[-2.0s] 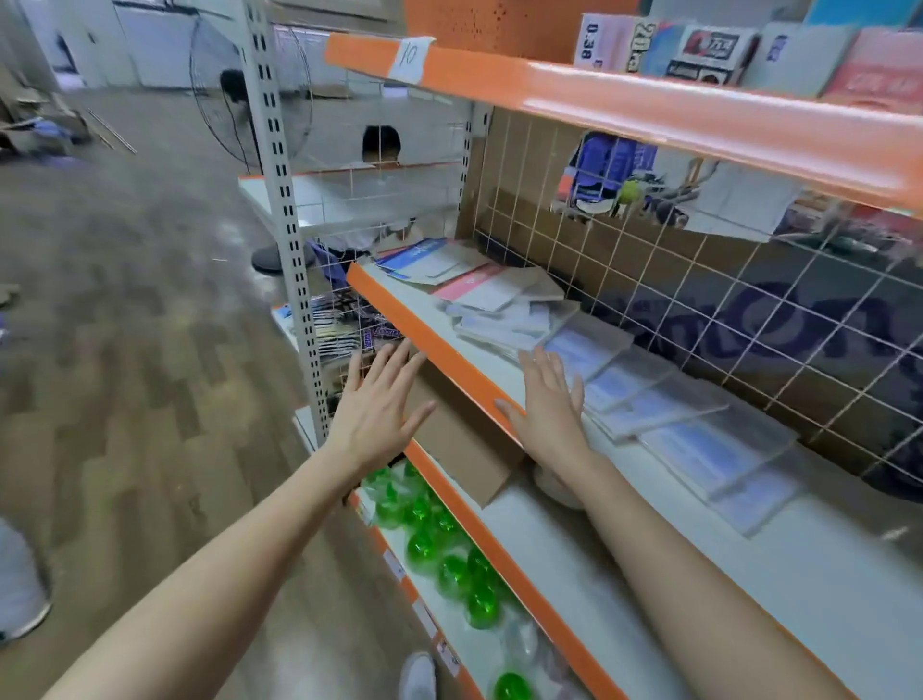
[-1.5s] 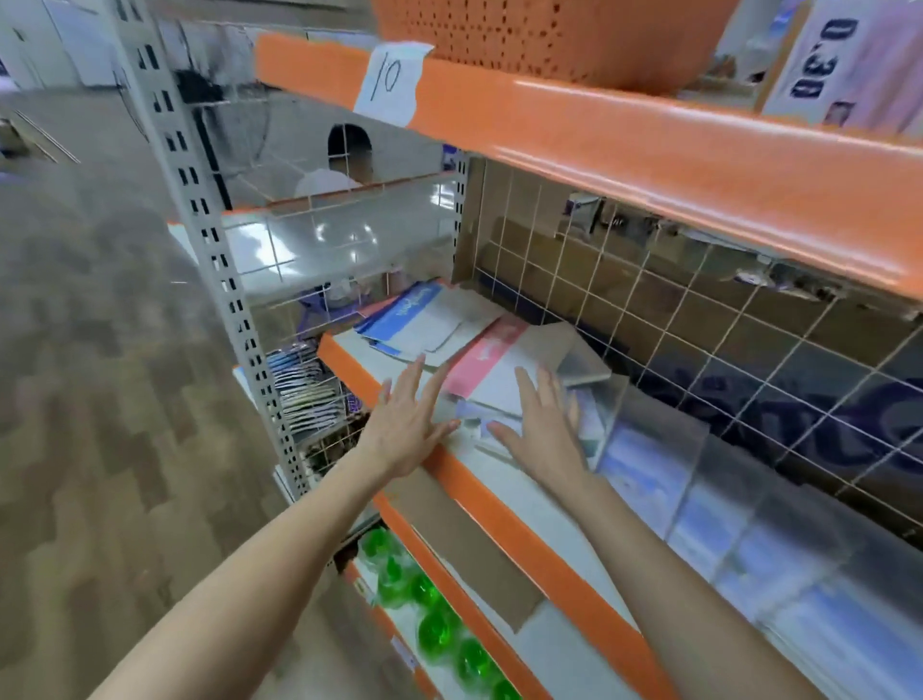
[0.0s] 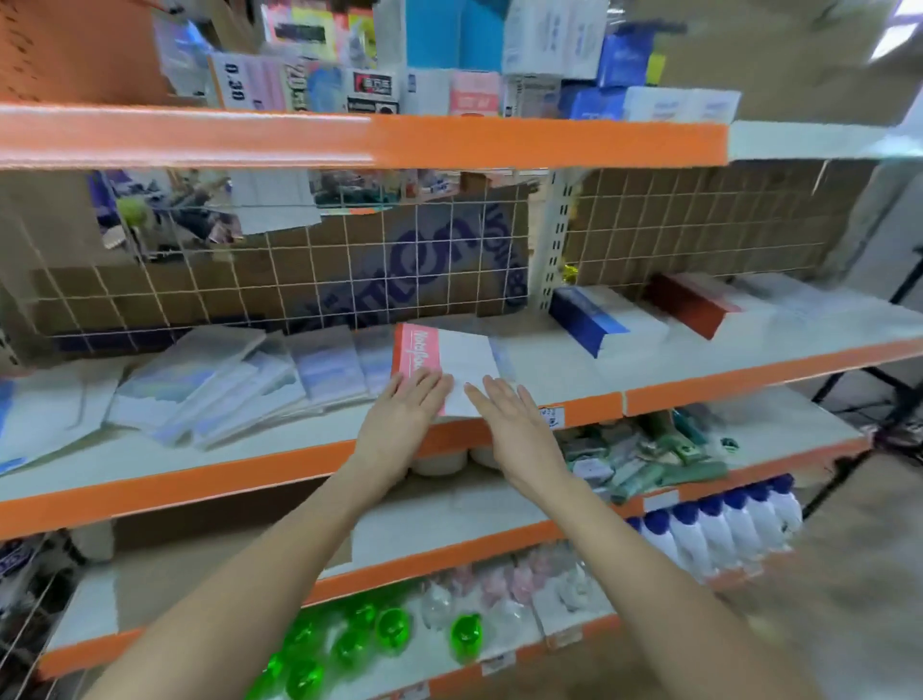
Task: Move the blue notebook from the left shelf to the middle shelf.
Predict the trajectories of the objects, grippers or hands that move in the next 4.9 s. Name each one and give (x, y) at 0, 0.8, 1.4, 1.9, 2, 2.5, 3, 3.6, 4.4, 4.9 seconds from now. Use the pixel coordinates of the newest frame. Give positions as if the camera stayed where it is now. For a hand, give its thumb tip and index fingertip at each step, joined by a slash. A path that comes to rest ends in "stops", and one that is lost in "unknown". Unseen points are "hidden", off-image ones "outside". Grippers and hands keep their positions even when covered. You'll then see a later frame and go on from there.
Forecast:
red and white notebook: (447, 369) (787, 351) (746, 307) (716, 296) stops
left hand: (425, 402)/(450, 361) (786, 384)/(820, 350) (749, 328)/(760, 321) (734, 318)/(721, 305) (731, 320)/(719, 306) (743, 310)/(708, 309) (738, 312)/(708, 313) (715, 326)/(706, 313) (747, 308)/(706, 311) (679, 325)/(637, 317)
right hand: (504, 425)/(470, 369) (858, 414)/(825, 363) (810, 337)/(774, 307) (758, 318)/(742, 299) (755, 316)/(738, 298) (759, 316)/(754, 299) (763, 314)/(762, 301) (764, 313)/(761, 299) (768, 309)/(761, 295) (686, 316)/(670, 288)

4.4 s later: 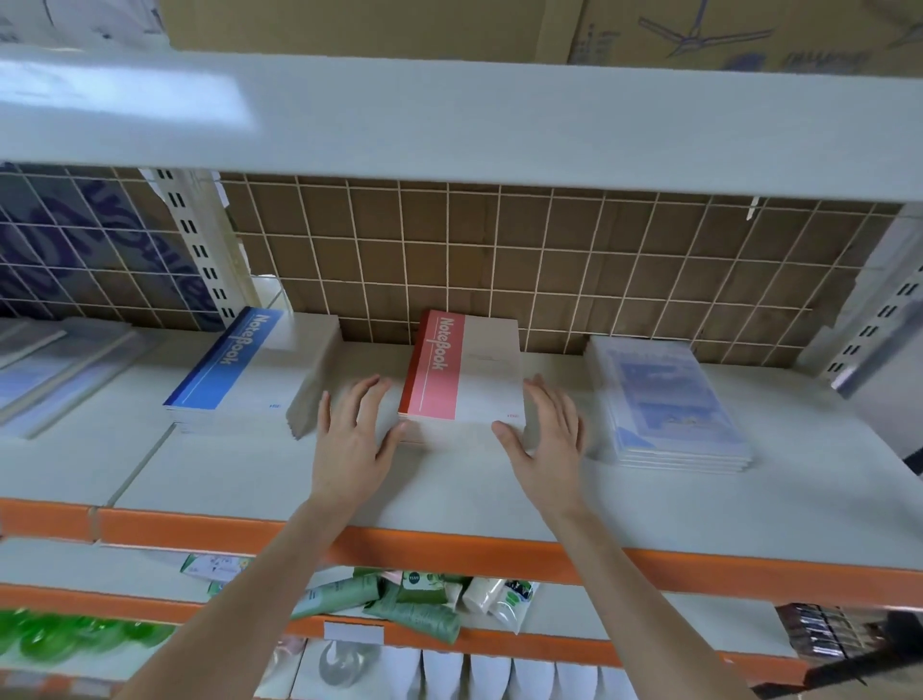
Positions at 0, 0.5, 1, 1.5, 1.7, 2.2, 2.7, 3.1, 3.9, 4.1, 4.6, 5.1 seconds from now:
blue and white notebook: hidden outside outside outside outside outside outside outside outside outside (92, 450) (246, 380)
left hand: (407, 414)/(386, 396) (157, 430)/(147, 393) outside outside outside outside outside outside outside outside (4, 504)/(42, 482) (171, 448)/(193, 414)
right hand: (495, 419)/(523, 386) (234, 408)/(241, 354) outside outside outside outside outside outside outside outside (88, 559)/(86, 472) (276, 434)/(272, 383)

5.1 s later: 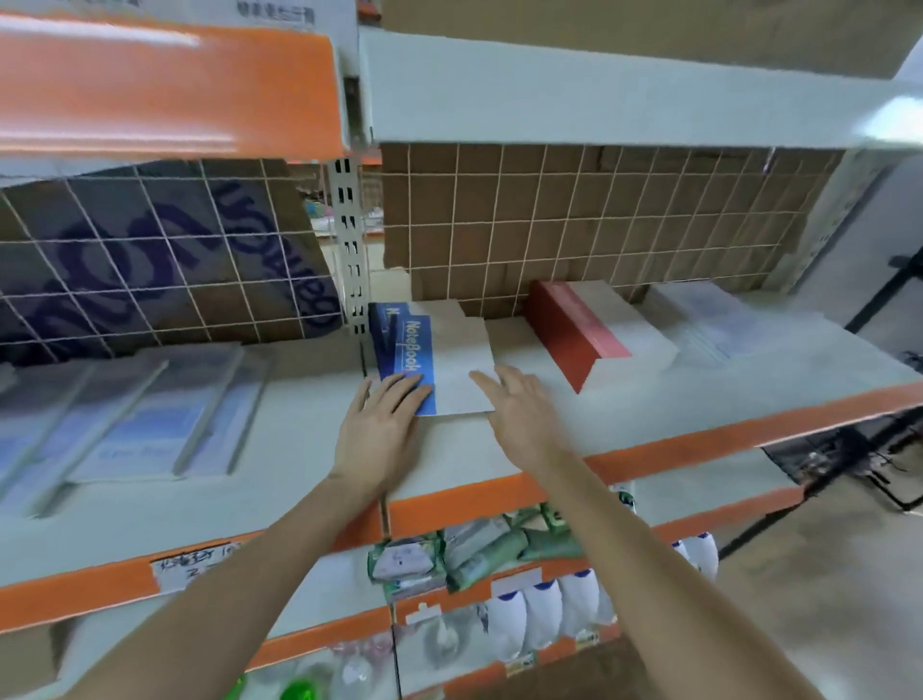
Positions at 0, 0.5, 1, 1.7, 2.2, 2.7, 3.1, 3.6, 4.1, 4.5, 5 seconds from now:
blue and white notebook: (444, 364) (435, 351) (431, 346) stops
left hand: (399, 442)/(416, 404) (432, 393)/(392, 373) (405, 395)/(387, 367) (399, 394)/(385, 375) (333, 479)/(263, 427) outside outside outside outside outside outside
right hand: (498, 403)/(477, 360) (465, 399)/(471, 353) (469, 387)/(475, 351) (473, 382)/(479, 350) (373, 439)/(370, 373) outside outside outside outside outside outside

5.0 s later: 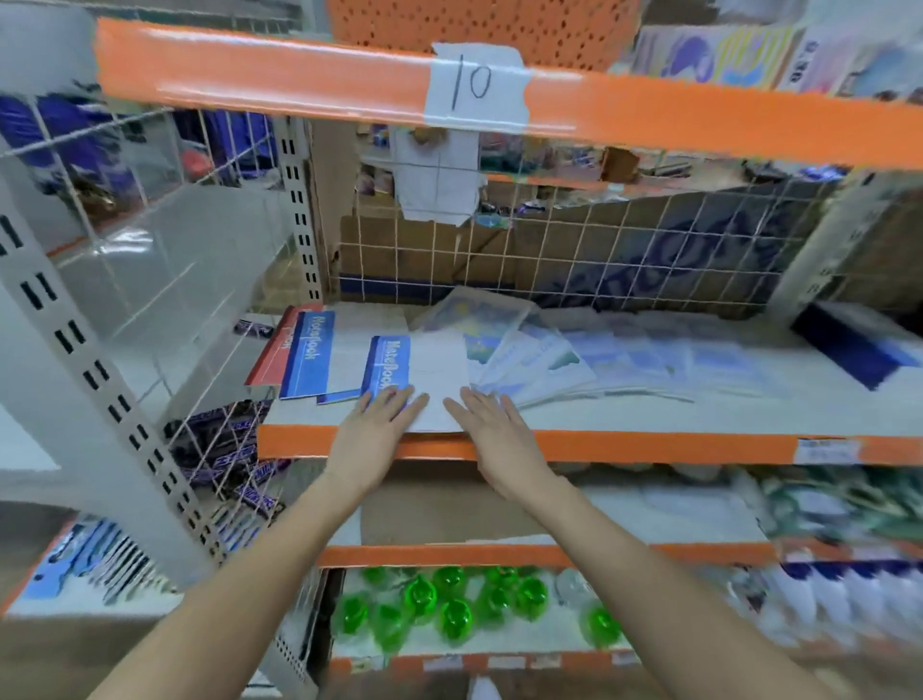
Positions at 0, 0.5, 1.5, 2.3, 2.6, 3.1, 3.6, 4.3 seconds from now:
blue and white notebook: (415, 380) (638, 354) outside (898, 340) (905, 340) (892, 336) stops
left hand: (391, 422)/(424, 379) (623, 409)/(642, 388) (911, 421)/outside outside/(904, 370) outside/(889, 357) (907, 366)/(882, 343) (906, 366)/(882, 341) (910, 399)/(799, 359)
right hand: (489, 434)/(449, 386) (692, 441)/(679, 365) outside outside/(915, 342) outside outside outside/(919, 336) (863, 395)/(840, 329)

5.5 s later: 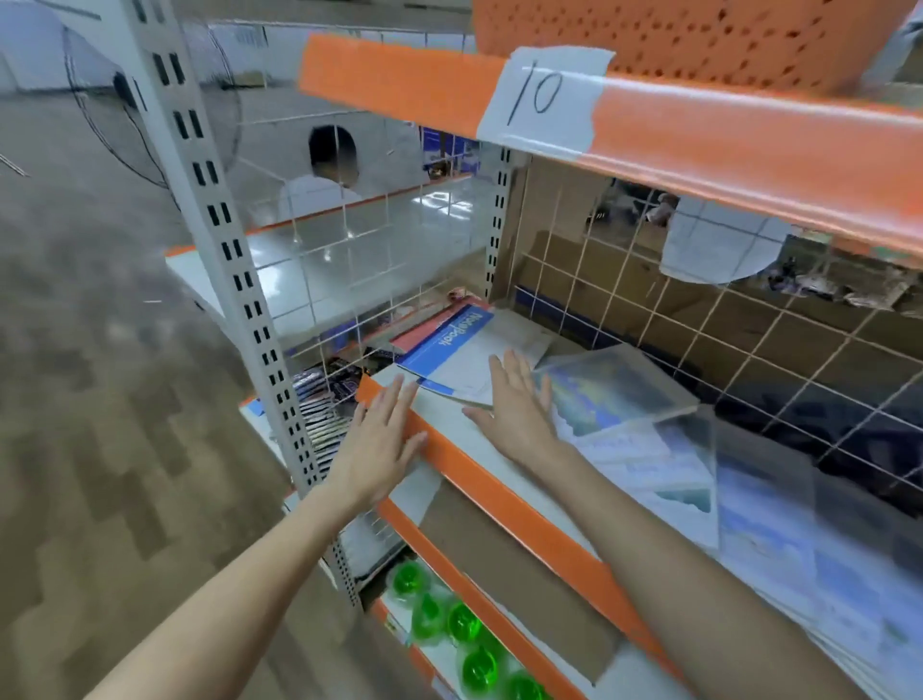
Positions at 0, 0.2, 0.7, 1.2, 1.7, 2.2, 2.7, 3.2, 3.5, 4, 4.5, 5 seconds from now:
blue and white notebook: (476, 351) (476, 351) (481, 347) (481, 370) (612, 439) outside outside outside outside outside outside outside
left hand: (425, 427)/(412, 376) (422, 389)/(408, 343) (441, 386)/(443, 345) (425, 383)/(467, 358) (534, 447)/(602, 429) outside unknown
right hand: (466, 399)/(495, 349) (442, 382)/(474, 331) (442, 390)/(477, 350) (474, 405)/(487, 377) (643, 548)/(644, 450) outside unknown

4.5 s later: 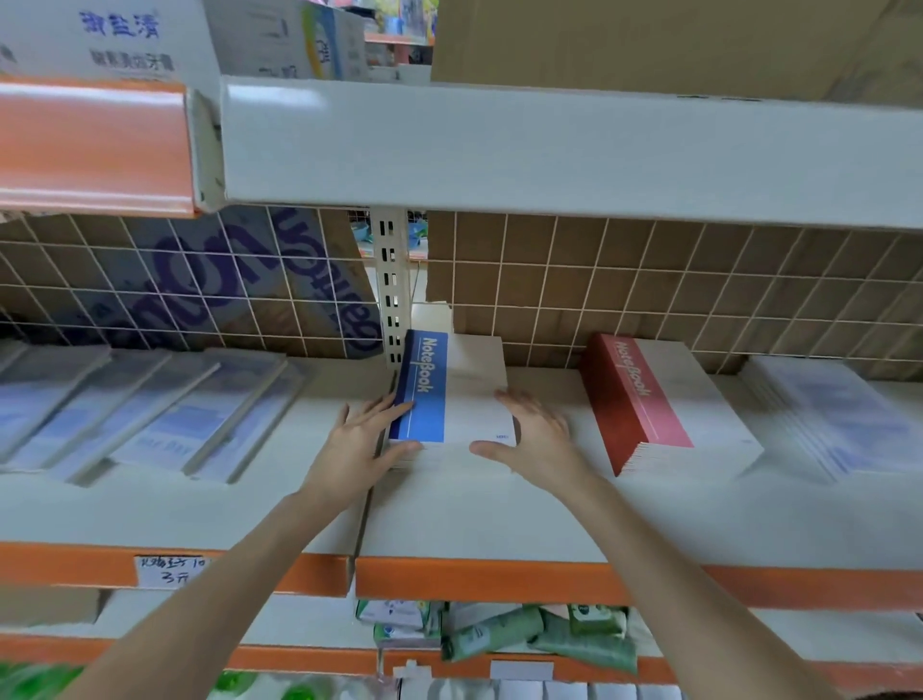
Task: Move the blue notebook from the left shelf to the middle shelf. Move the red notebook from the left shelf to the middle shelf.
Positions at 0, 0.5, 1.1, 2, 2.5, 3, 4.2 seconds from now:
blue and white notebook: outside outside outside outside outside outside (240, 524)
left hand: (418, 439)/(411, 395) (274, 506)/(254, 431) outside outside outside outside (108, 589)/(174, 549)
right hand: (469, 440)/(495, 385) (325, 471)/(350, 381) outside outside outside outside (251, 683)/(233, 565)

